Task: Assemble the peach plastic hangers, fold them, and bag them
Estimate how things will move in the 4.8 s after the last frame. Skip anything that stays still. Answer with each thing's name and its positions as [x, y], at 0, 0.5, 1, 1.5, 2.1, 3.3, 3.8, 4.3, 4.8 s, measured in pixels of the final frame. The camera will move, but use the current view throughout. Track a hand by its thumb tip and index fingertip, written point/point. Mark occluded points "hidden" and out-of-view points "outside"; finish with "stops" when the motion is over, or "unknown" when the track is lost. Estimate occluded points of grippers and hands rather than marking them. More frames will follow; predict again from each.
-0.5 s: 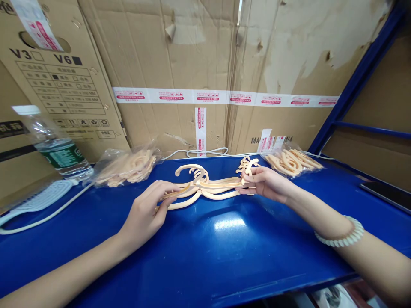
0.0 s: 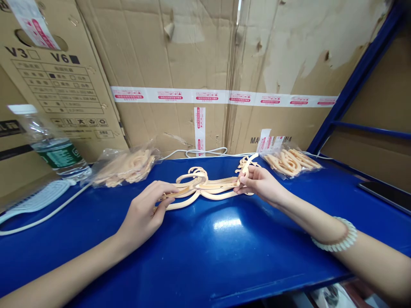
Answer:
peach plastic hanger: [198, 185] [193, 180] [197, 187] [202, 202] [202, 197] [199, 191] [199, 191] [199, 192] [210, 177]
peach plastic hanger: [198, 191] [198, 191] [198, 191] [198, 191] [198, 191] [198, 191] [198, 191] [198, 186] [210, 173]
peach plastic hanger: hidden hidden hidden [202, 186] [202, 186] [202, 186] [202, 186] [199, 182] [209, 170]
peach plastic hanger: hidden hidden hidden [202, 182] [202, 182] [202, 182] [202, 182] [198, 178] [209, 167]
peach plastic hanger: hidden hidden hidden [199, 176] [199, 176] [199, 176] [199, 176] [198, 174] [208, 164]
peach hanger end piece: [247, 165] [251, 163] [251, 171] [257, 191] [256, 192] [256, 192] [256, 192] [259, 191] [263, 177]
left hand: [172, 196]/[178, 193] [175, 197]/[179, 189] [173, 201]/[179, 196] [173, 213]/[176, 218] [175, 211]/[179, 217] [177, 205]/[185, 190] [176, 206]/[185, 188] [180, 205]/[183, 184] [200, 187]/[198, 173]
right hand: [234, 180]/[241, 179] [236, 174]/[243, 174] [254, 161]/[252, 162] [260, 190]/[258, 189] [259, 191]/[260, 191] [265, 164]/[243, 159] [237, 164]/[226, 160] [215, 204]/[217, 178] [227, 183]/[224, 168]

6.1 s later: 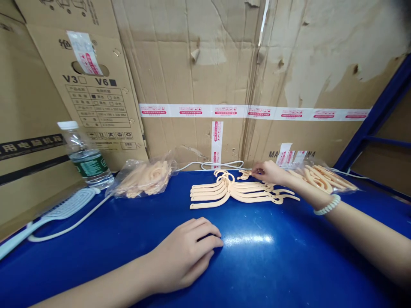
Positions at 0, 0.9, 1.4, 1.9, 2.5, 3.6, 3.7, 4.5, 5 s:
peach plastic hanger: [229, 193] [223, 200] [226, 193] [227, 191] [241, 197] [247, 199] [246, 199] [240, 201] [241, 190]
peach hanger end piece: [283, 198] [283, 198] [283, 198] [280, 193] [279, 191] [277, 199] [274, 198] hidden hidden
peach hanger end piece: [255, 172] [184, 209] [178, 204] [167, 195] [172, 193] [178, 195] [177, 195] [171, 198] [166, 199]
left hand: [211, 250]/[226, 249] [201, 207]/[198, 217] [196, 202]/[192, 209] [191, 198]/[187, 199] [190, 197]/[184, 201] [191, 203]/[185, 205] [192, 203]/[186, 206] [189, 207]/[180, 207] [189, 206]/[179, 208]
right hand: [254, 174]/[252, 176] [220, 203]/[219, 204] [224, 198]/[229, 182] [243, 198]/[243, 199] [249, 197]/[244, 196] [255, 199]/[246, 198] [255, 200]/[246, 199] [253, 207]/[243, 204] [250, 207]/[243, 199]

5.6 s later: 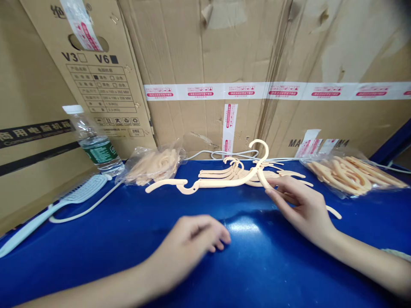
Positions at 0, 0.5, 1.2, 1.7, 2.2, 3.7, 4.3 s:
peach plastic hanger: [258, 169] [239, 195] [243, 205] [239, 202] [239, 200] [246, 200] [246, 200]
peach hanger end piece: [331, 210] [327, 216] [321, 207] [309, 199] hidden [321, 205] [321, 205]
peach hanger end piece: [173, 183] [171, 210] [173, 210] [170, 211] [172, 207] [179, 205] [179, 205]
left hand: [223, 224]/[230, 240] [233, 285]/[249, 260] [231, 284]/[250, 259] [229, 282]/[248, 258] [228, 281]/[246, 254] [230, 286]/[252, 263] [229, 283]/[253, 262]
right hand: [270, 191]/[263, 183] [261, 210]/[256, 212] [268, 220]/[267, 219] [264, 213]/[260, 213] [272, 203]/[265, 201] [329, 193]/[319, 199] [278, 165]/[273, 167]

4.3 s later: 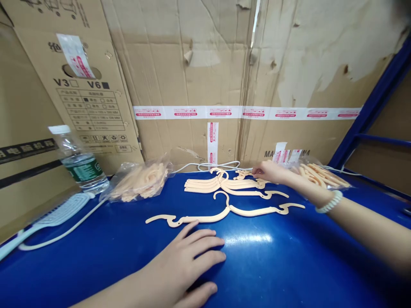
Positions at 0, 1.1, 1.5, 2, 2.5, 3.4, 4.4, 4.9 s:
peach plastic hanger: [222, 187] [222, 187] [222, 187] [220, 187] [239, 179] [247, 199] [237, 216] [235, 199]
peach hanger end piece: [252, 173] [237, 167] [188, 222] [165, 198] [166, 197] [170, 200] [166, 204] [161, 205]
left hand: [211, 287]/[232, 263] [210, 278]/[229, 256] [203, 222]/[205, 227] [186, 202]/[182, 212] [183, 200]/[180, 206] [183, 209]/[180, 213] [186, 215]/[174, 218] [186, 212]/[173, 217]
right hand: [256, 175]/[253, 176] [242, 165]/[244, 166] [197, 247]/[207, 244] [232, 191]/[236, 196] [255, 192]/[252, 187] [259, 200]/[252, 200] [258, 218]/[248, 218] [257, 213]/[247, 209]

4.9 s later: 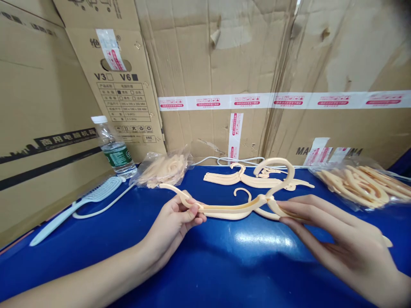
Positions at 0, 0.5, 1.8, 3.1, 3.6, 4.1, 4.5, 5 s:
peach plastic hanger: [265, 198] [260, 189] [255, 213] [248, 209] stops
peach hanger end piece: [181, 194] [186, 209] [177, 217] [178, 211] stops
left hand: [207, 205]/[193, 208] [236, 275]/[246, 286] [219, 244]/[238, 226] [218, 241]/[234, 236] [223, 260]/[240, 242] [221, 262]/[241, 240] [222, 264]/[240, 245] [222, 264]/[240, 246]
right hand: [294, 218]/[281, 212] [281, 212]/[275, 208] [294, 223]/[282, 214] [285, 221]/[277, 215] [276, 251]/[267, 245] [277, 253]/[267, 246] [276, 251]/[266, 248] [276, 253]/[263, 245]

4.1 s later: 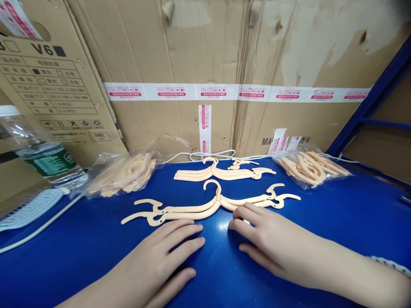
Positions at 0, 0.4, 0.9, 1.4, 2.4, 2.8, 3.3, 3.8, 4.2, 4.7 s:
peach plastic hanger: [213, 175] [213, 175] [213, 175] [213, 175] [213, 175] [213, 175] [213, 175] [213, 175] [213, 174] [221, 161]
peach hanger end piece: hidden hidden hidden hidden [238, 161] [236, 155] [234, 147] [189, 233] [150, 206] [128, 193]
left hand: [188, 268]/[209, 239] [189, 270]/[208, 244] [189, 270]/[208, 246] [189, 270]/[207, 244] [187, 265]/[206, 252] [187, 271]/[205, 256] [186, 269]/[205, 256] [186, 231]/[190, 237] [166, 211]/[167, 222] [151, 192]/[152, 198]
right hand: [243, 244]/[235, 239] [242, 242]/[234, 240] [242, 244]/[231, 238] [242, 244]/[231, 238] [246, 162]/[241, 162] [238, 159]/[239, 161] [235, 149]/[236, 152] [172, 251]/[188, 229] [219, 174]/[219, 174] [233, 174]/[236, 176]

